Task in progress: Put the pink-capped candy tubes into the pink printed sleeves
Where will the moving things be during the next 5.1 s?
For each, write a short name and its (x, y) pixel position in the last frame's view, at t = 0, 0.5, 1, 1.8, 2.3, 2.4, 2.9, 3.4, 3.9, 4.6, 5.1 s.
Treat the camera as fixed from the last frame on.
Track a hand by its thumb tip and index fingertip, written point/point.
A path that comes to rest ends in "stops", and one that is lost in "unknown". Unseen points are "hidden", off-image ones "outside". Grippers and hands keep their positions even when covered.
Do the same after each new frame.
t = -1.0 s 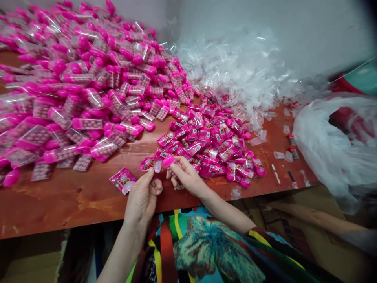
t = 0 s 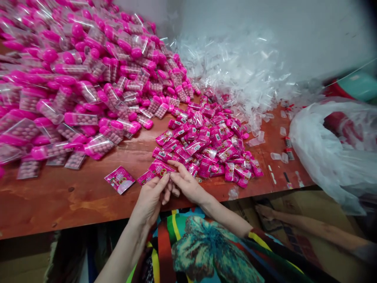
pink-capped candy tube: hidden hidden hidden hidden hidden hidden hidden hidden (160, 138) (172, 163) (178, 221)
pink printed sleeve: (145, 178) (145, 178) (144, 181) (151, 182) (155, 182) (157, 181) (165, 175) (156, 177) (138, 168) (138, 178) (160, 177)
left hand: (171, 174)/(171, 188) (168, 174)/(169, 190) (150, 189)/(151, 189) (157, 186)/(155, 198) unknown
right hand: (171, 174)/(166, 164) (172, 174)/(167, 168) (153, 189)/(149, 177) (161, 180)/(155, 169) (167, 178)/(162, 160) (166, 178)/(161, 161) (169, 173)/(167, 162) (163, 172)/(165, 181) (150, 145)/(152, 149) (174, 163)/(173, 166) (180, 243)/(173, 232)

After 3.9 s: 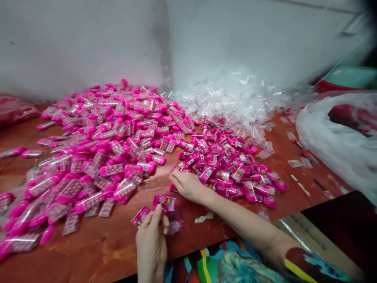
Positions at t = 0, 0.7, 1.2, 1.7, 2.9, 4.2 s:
pink-capped candy tube: (176, 171) (190, 193) (210, 258) (197, 216) (200, 220) (193, 214)
pink printed sleeve: (164, 203) (165, 210) (180, 207) (181, 209) (187, 206) (187, 212)
left hand: (165, 204)/(166, 217) (166, 211)/(162, 219) (178, 208)/(173, 215) (181, 210)/(179, 217) (196, 211)/(198, 228) (198, 215)/(201, 232)
right hand: (168, 179)/(170, 182) (192, 193)/(191, 195) outside/(207, 273) (200, 222)/(196, 226) (201, 221)/(193, 208) (199, 220)/(193, 205)

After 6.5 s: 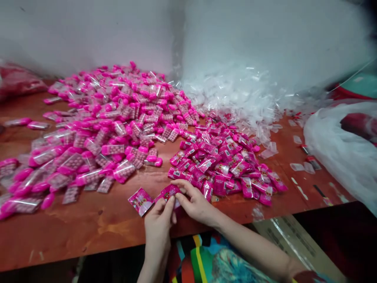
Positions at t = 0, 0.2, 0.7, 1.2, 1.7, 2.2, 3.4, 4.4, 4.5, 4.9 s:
pink-capped candy tube: (154, 162) (154, 162) (154, 162) (188, 197) (189, 227) (188, 201) (191, 193) (188, 200) stops
pink printed sleeve: (169, 193) (162, 185) (139, 197) (146, 197) (169, 191) (172, 191) (172, 191) (174, 187) stops
right hand: (177, 195)/(170, 183) (171, 188)/(162, 179) (155, 167)/(155, 158) (187, 194)/(184, 192) (189, 236)/(187, 239) (187, 205)/(183, 202) (197, 204)/(190, 190) (191, 204)/(187, 191) (191, 203)/(186, 190) (189, 204)/(184, 190)

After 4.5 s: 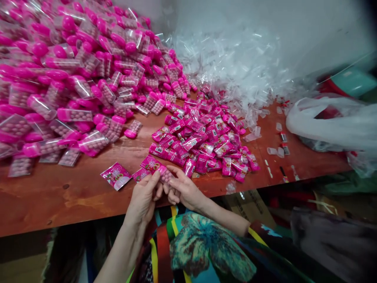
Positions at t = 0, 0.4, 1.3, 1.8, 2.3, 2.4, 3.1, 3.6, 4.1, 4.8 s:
pink-capped candy tube: (133, 129) (133, 129) (133, 129) (133, 129) (133, 129) (133, 129) (133, 129) (132, 132) (154, 158) (160, 181)
pink printed sleeve: (141, 175) (141, 175) (148, 177) (148, 180) (162, 174) (164, 176) (156, 175) (136, 181) (127, 184) (144, 174)
left hand: (162, 171)/(163, 186) (161, 171)/(163, 185) (146, 178)/(152, 181) (142, 183)/(144, 190) (167, 185)/(163, 192) (164, 182)/(163, 191) (157, 176)/(156, 191) (135, 179)/(136, 194) (126, 182)/(122, 193) (148, 176)/(148, 186)
right hand: (169, 181)/(166, 169) (167, 182)/(164, 168) (188, 157)/(173, 159) (163, 181)/(162, 182) (167, 172)/(167, 163) (168, 170)/(164, 161) (161, 177)/(154, 168) (136, 133)/(127, 131) (147, 166)/(143, 167) (163, 183)/(161, 168)

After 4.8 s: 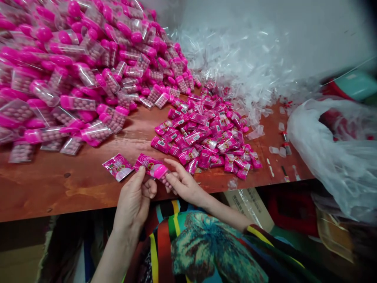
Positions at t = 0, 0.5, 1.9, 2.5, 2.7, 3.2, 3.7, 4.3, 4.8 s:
pink-capped candy tube: (161, 174) (171, 177) (176, 174) (173, 172) (172, 175) (170, 170) hidden hidden hidden
pink printed sleeve: (147, 164) (151, 167) (163, 165) (162, 161) (158, 161) (166, 166) hidden hidden hidden
pink printed sleeve: (146, 169) (146, 169) (146, 169) (146, 169) (146, 169) (146, 169) (146, 169) (142, 173) (159, 164)
left hand: (151, 166)/(151, 176) (154, 166)/(154, 174) (165, 164)/(166, 172) (171, 166)/(172, 178) (170, 166)/(173, 180) (178, 173)/(178, 185) (168, 180)/(171, 183) (149, 179)/(149, 182) (153, 181)/(146, 190)
right hand: (166, 175)/(164, 161) (171, 176)/(168, 165) (177, 175)/(175, 163) (174, 175)/(172, 162) (177, 171)/(172, 164) (177, 169)/(171, 162) (203, 147)/(183, 155) (151, 175)/(147, 171) (165, 166)/(162, 150)

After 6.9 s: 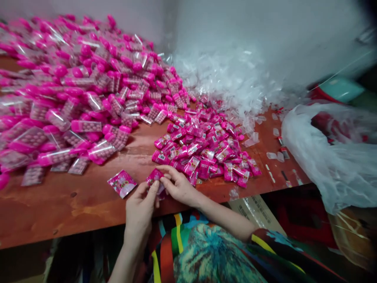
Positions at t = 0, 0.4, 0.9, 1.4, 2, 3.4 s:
pink printed sleeve: (155, 178) (145, 164) (116, 160) (104, 165) (151, 180) (181, 189)
pink-capped candy tube: hidden hidden hidden (122, 133) (168, 185) (188, 197)
left hand: (158, 185)/(158, 191) (150, 168)/(150, 182) (121, 162)/(124, 173) (108, 166)/(105, 178) (155, 181)/(153, 191) (188, 194)/(192, 204)
right hand: (161, 181)/(156, 170) (155, 169)/(146, 167) (125, 157)/(118, 151) (118, 137)/(124, 136) (164, 188)/(166, 183) (189, 199)/(185, 184)

